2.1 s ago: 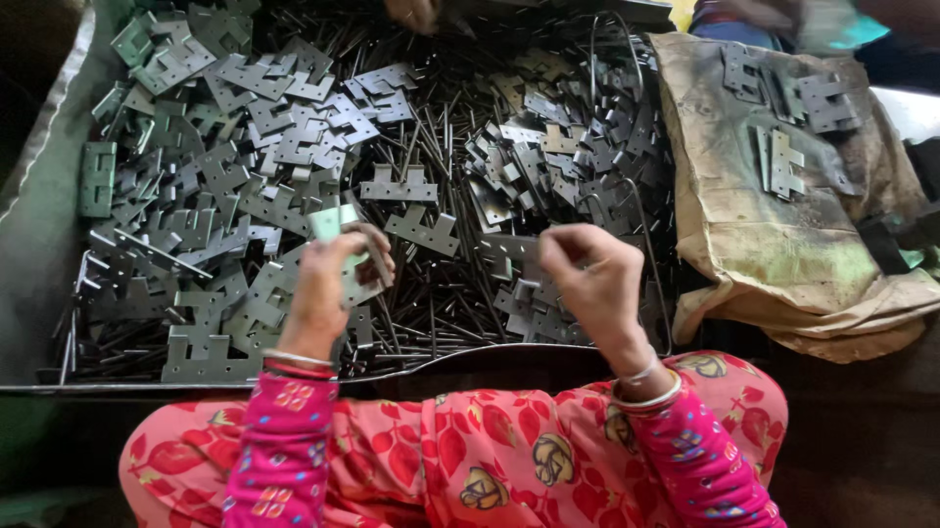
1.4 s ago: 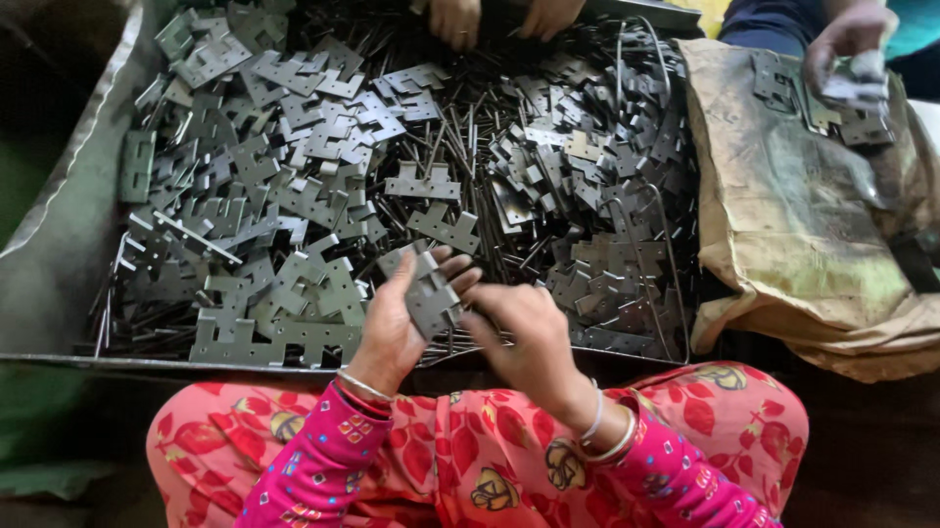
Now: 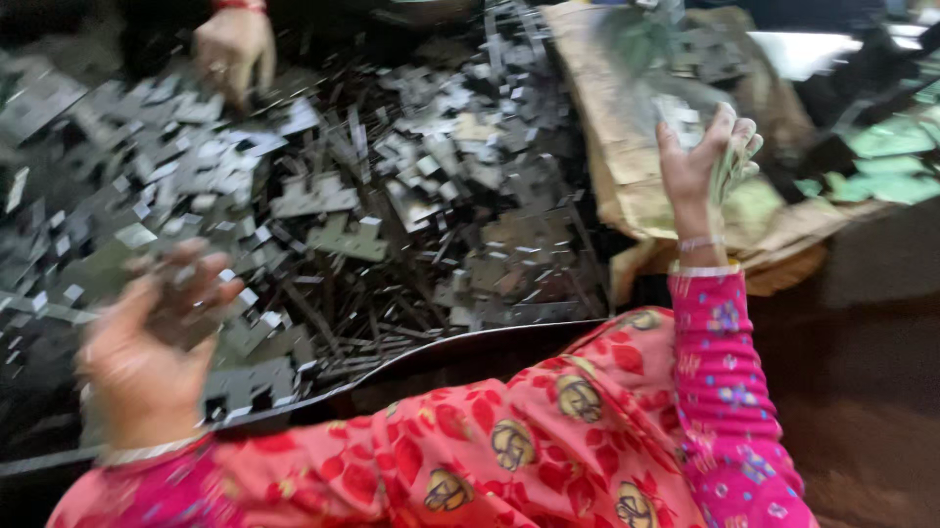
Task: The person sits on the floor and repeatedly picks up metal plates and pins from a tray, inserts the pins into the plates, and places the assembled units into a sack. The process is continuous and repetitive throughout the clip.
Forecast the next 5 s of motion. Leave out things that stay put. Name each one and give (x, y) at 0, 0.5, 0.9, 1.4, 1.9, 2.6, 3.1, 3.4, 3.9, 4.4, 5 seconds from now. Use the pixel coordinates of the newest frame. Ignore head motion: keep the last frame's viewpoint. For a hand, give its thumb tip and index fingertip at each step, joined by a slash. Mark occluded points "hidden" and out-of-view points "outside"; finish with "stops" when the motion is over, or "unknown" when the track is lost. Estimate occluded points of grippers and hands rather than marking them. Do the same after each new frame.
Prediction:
steel hinge leaf: (676, 120) (649, 151) (649, 151) (649, 151) (649, 151) (649, 151) hidden hidden hidden hidden hidden
steel hinge leaf: (686, 120) (653, 150) (653, 150) (653, 150) (653, 150) (653, 150) (653, 150) (653, 150) hidden hidden hidden
steel hinge leaf: (179, 293) (304, 302) (349, 312) (220, 307) (285, 331) (549, 124) (646, 113) (647, 129) hidden hidden hidden
steel hinge leaf: (347, 238) (338, 247) (408, 236) (397, 261) (314, 328) (561, 121) (660, 113) (660, 129) hidden hidden hidden
steel hinge pin: hidden hidden hidden (259, 322) (313, 318) hidden hidden hidden hidden hidden hidden
steel hinge leaf: hidden hidden hidden hidden hidden (242, 290) (239, 311) (18, 365) (305, 279) (193, 279) (305, 315)
steel hinge leaf: hidden hidden hidden hidden hidden hidden hidden (457, 298) (446, 273) (386, 336) (341, 308)
steel hinge pin: hidden hidden hidden hidden hidden hidden hidden hidden hidden (284, 300) (342, 289)
left hand: (134, 288)/(153, 271) (323, 312)/(302, 300) (346, 328)/(338, 323) (235, 284)/(257, 275) (269, 295)/(317, 284) (180, 281)/(181, 297) (188, 281)/(213, 289) outside/(1, 347) (300, 297)/(298, 289) (240, 266)/(256, 267) (316, 289)/(338, 279)
right hand: (686, 120)/(719, 106) (370, 256)/(359, 242) (430, 258)/(440, 261) (420, 268)/(415, 261) (344, 346)/(342, 309) (568, 156)/(577, 141) (619, 129)/(649, 108) (461, 289)/(470, 267) (452, 272)/(451, 259) (411, 329)/(420, 306) (375, 318)/(381, 306)

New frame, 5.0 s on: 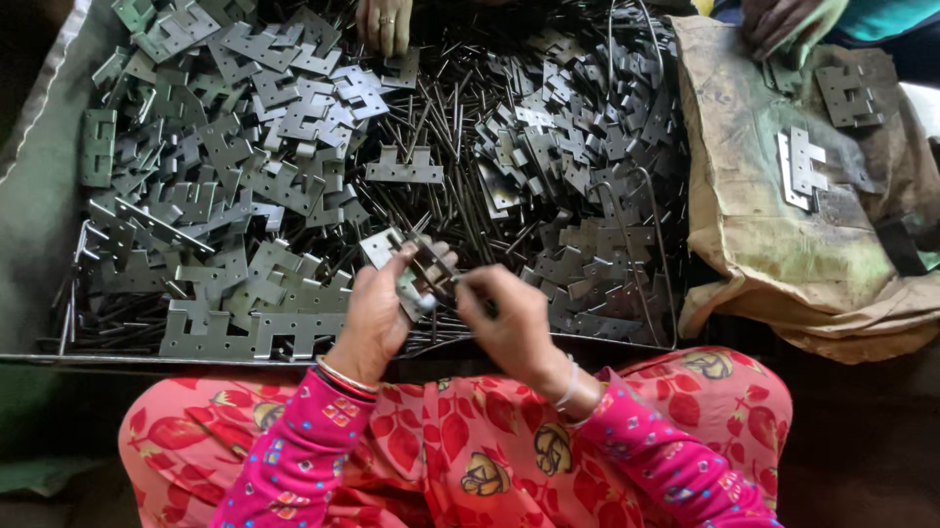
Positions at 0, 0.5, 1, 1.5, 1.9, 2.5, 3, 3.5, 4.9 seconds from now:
steel hinge leaf: (397, 271) (413, 280) (459, 262) (754, 162) (844, 172) (804, 170) hidden hidden hidden
steel hinge leaf: (438, 271) (434, 285) (476, 259) (766, 165) (857, 175) (819, 171) hidden hidden hidden
steel hinge pin: (429, 255) (438, 273) hidden hidden hidden hidden hidden hidden hidden
steel hinge leaf: hidden hidden hidden (246, 240) (285, 216) (361, 252) (419, 290) (345, 255) (472, 273)
steel hinge leaf: hidden hidden hidden hidden hidden (535, 288) (503, 272) (486, 286) (490, 266)
left hand: (406, 250)/(427, 245) (402, 245)/(442, 238) (357, 300)/(353, 273) (211, 217)/(229, 220) (238, 203)/(274, 206) (384, 260)/(372, 258) (412, 314)/(396, 307) (369, 267)/(380, 267) (375, 284)/(335, 286)
right hand: (463, 288)/(470, 278) (458, 294)/(465, 268) (482, 271)/(475, 266) (759, 185)/(770, 172) (825, 155)/(882, 158) (548, 280)/(560, 262) (518, 285)/(524, 238) (502, 313)/(491, 271) (495, 282)/(487, 270)

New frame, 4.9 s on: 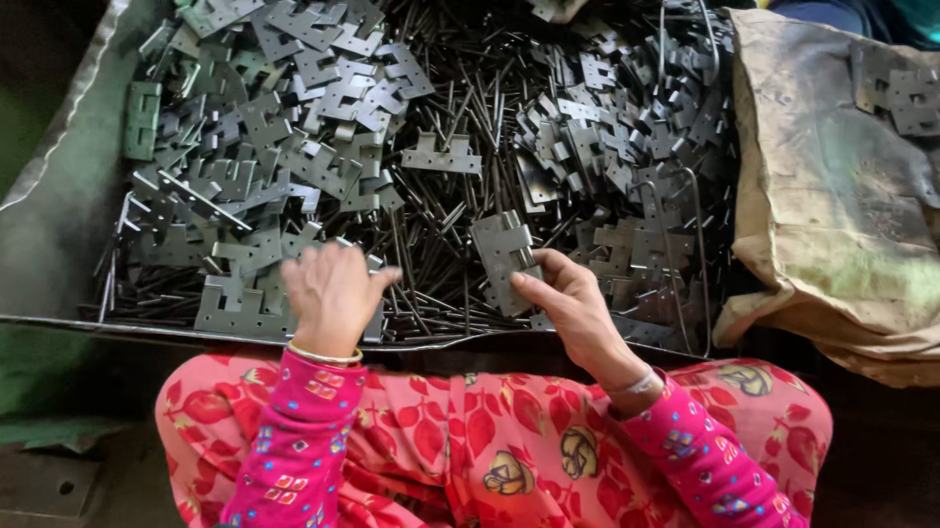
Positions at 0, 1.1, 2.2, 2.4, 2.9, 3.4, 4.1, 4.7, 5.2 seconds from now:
steel hinge leaf: (499, 264) (875, 161) hidden hidden hidden hidden hidden hidden hidden
steel hinge leaf: (517, 258) (891, 164) hidden hidden hidden hidden hidden hidden hidden
steel hinge leaf: hidden (479, 264) (490, 250) (407, 227) (473, 278) (517, 241) (874, 155) (892, 155) (892, 155)
steel hinge leaf: hidden hidden (567, 240) (557, 218) (496, 282) (533, 239) (891, 159) (907, 157) (907, 157)
steel hinge pin: hidden hidden hidden (417, 225) (486, 280) hidden hidden hidden hidden
steel hinge leaf: hidden hidden (352, 258) (352, 258) (352, 258) (376, 240) (410, 215) (357, 215) (520, 288)
left hand: (400, 269)/(361, 269) (429, 238)/(424, 228) (487, 284)/(484, 277) (406, 212)/(422, 213) (429, 230)/(488, 241) (406, 253)/(371, 242) (400, 222)/(393, 212) (391, 222)/(390, 233) (500, 288)/(510, 282)
right hand: (520, 274)/(512, 262) (583, 230)/(596, 215) (572, 249)/(573, 231) (555, 240)/(563, 223) (510, 272)/(516, 243) (534, 254)/(527, 240) (881, 138)/(937, 125) (573, 298)/(567, 280) (575, 284)/(583, 233)

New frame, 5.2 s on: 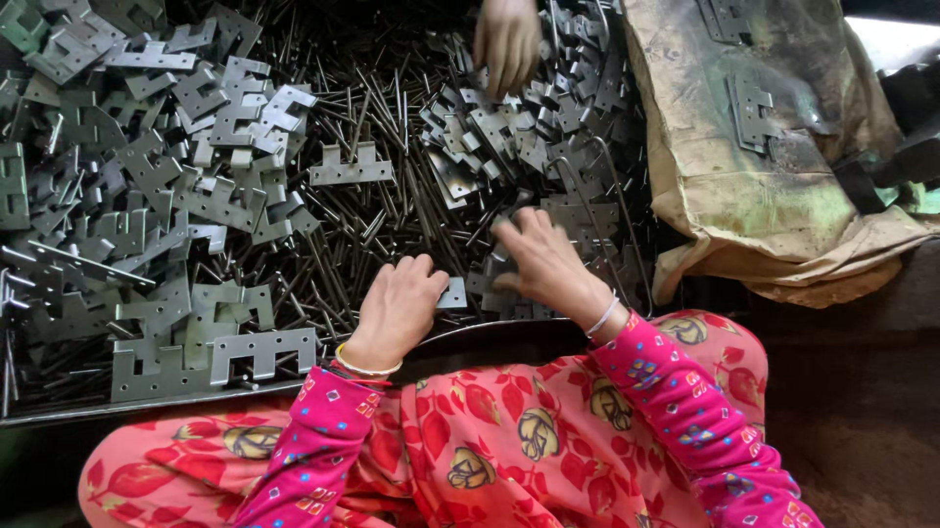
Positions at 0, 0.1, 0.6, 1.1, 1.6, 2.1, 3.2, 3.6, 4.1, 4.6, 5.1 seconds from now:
steel hinge leaf: (448, 293) (439, 286) (421, 294) (339, 270) (377, 300) (438, 268) (749, 95) hidden hidden hidden hidden
steel hinge leaf: hidden hidden (495, 239) (473, 230) (396, 302) (453, 261) (762, 96) hidden hidden hidden hidden
steel hinge pin: hidden hidden hidden (366, 265) (402, 289) (463, 249) hidden hidden hidden hidden hidden
steel hinge leaf: (264, 353) (264, 353) (264, 353) (264, 353) (264, 353) (288, 347) (226, 276) (302, 267) (361, 318) (248, 273) (383, 298)
steel hinge leaf: hidden hidden hidden hidden hidden hidden (490, 270) (468, 244) (447, 277) (456, 248) (412, 283)
steel hinge pin: hidden hidden hidden hidden hidden hidden hidden hidden hidden (291, 282) (345, 287)
left hand: (430, 297)/(438, 289) (415, 290)/(426, 284) (402, 305)/(404, 300) (344, 241)/(370, 244) (355, 255)/(409, 251) (307, 331)/(308, 309) (188, 228)/(209, 247) (333, 294)/(331, 278) (341, 341)/(342, 331) (277, 251)/(302, 254) (387, 270)/(404, 262)
right hand: (501, 279)/(498, 228) (506, 277)/(495, 232) (510, 247)/(499, 229) (496, 234)/(486, 232) (441, 287)/(446, 255) (467, 268)/(456, 264) (502, 279)/(503, 252) (497, 264)/(503, 248) (451, 285)/(466, 260) (461, 243)/(466, 240) (419, 289)/(422, 271)

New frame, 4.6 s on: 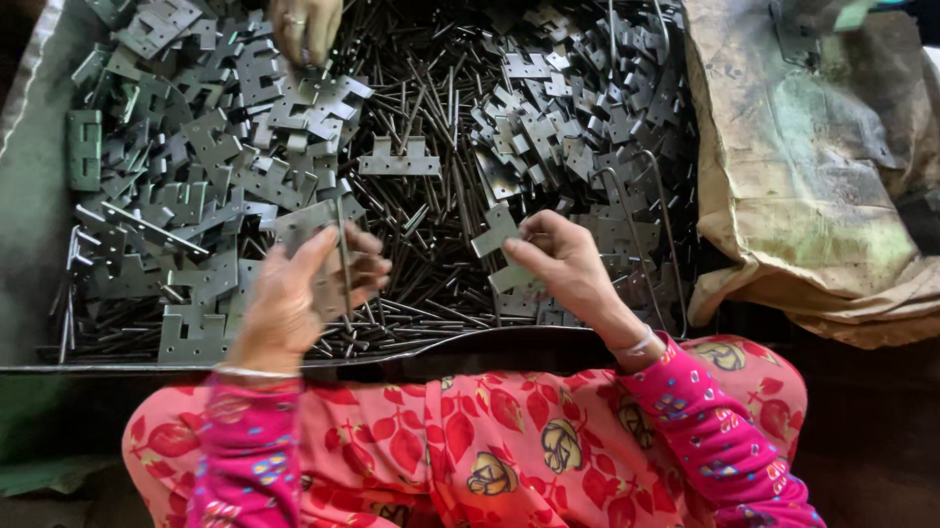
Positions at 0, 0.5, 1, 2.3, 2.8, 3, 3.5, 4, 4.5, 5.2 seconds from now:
steel hinge leaf: (313, 252) (430, 290) (411, 291) (826, 132) (844, 144) hidden hidden hidden hidden hidden
steel hinge leaf: (504, 248) (459, 278) (486, 264) (844, 135) hidden hidden hidden hidden hidden hidden
steel hinge pin: (345, 264) (393, 275) (433, 284) hidden hidden hidden hidden hidden hidden hidden
steel hinge leaf: hidden hidden hidden hidden (420, 242) (362, 224) (341, 203) (413, 221) (357, 211) (439, 278)
steel hinge leaf: hidden hidden hidden hidden hidden hidden (564, 219) (551, 226) (540, 219) (459, 282)
steel hinge pin: hidden hidden hidden hidden hidden hidden hidden hidden (395, 228) (464, 279)
left hand: (335, 233)/(358, 238) (434, 262)/(450, 256) (386, 240)/(433, 254) (329, 278)/(300, 258) (374, 245)/(375, 220) (305, 228)/(309, 202) (355, 235)/(347, 190) (418, 241)/(399, 231) (379, 202)/(396, 205) (425, 242)/(468, 237)
right hand: (509, 244)/(514, 241) (465, 285)/(471, 268) (500, 256)/(498, 248) (838, 140)/(878, 136) (542, 279)/(552, 251) (528, 299)/(527, 269) (551, 220)/(567, 204) (549, 249)/(559, 208) (536, 234)/(549, 222) (504, 258)/(501, 243)

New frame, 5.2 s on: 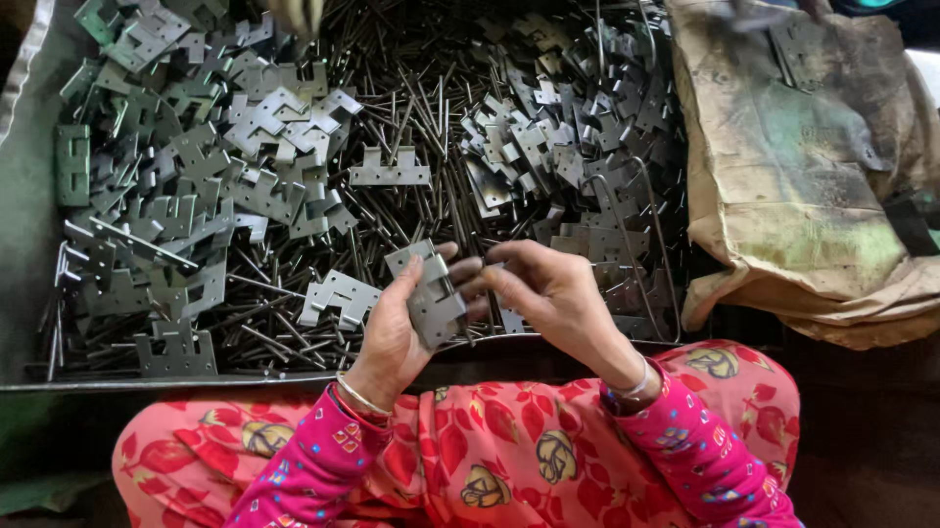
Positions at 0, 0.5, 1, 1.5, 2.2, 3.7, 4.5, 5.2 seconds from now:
steel hinge leaf: (425, 293) (512, 211) (815, 134) (812, 138) hidden hidden hidden hidden
steel hinge leaf: (444, 298) (527, 209) (831, 137) (825, 141) hidden hidden hidden hidden
steel hinge leaf: hidden hidden (389, 255) (215, 226) (390, 250) (455, 258) (820, 139) (825, 143)
steel hinge leaf: (519, 295) (519, 295) (519, 295) (507, 282) (511, 242) (478, 255) (834, 141) (839, 145)
steel hinge leaf: (341, 298) (341, 298) (341, 298) (341, 298) (341, 298) (368, 305) (456, 277) (301, 233)
left hand: (411, 258)/(455, 252) (376, 302)/(381, 279) (372, 266)/(359, 255) (192, 210)/(209, 192) (387, 276)/(370, 274) (373, 290)/(370, 267) (402, 301)/(394, 292) (292, 243)/(299, 227)
right hand: (489, 272)/(486, 257) (539, 227)/(535, 218) (845, 133)/(883, 135) (493, 288)/(521, 265) (530, 257)/(540, 251) (480, 273)/(476, 250) (827, 130)/(921, 110) (552, 276)/(540, 264)

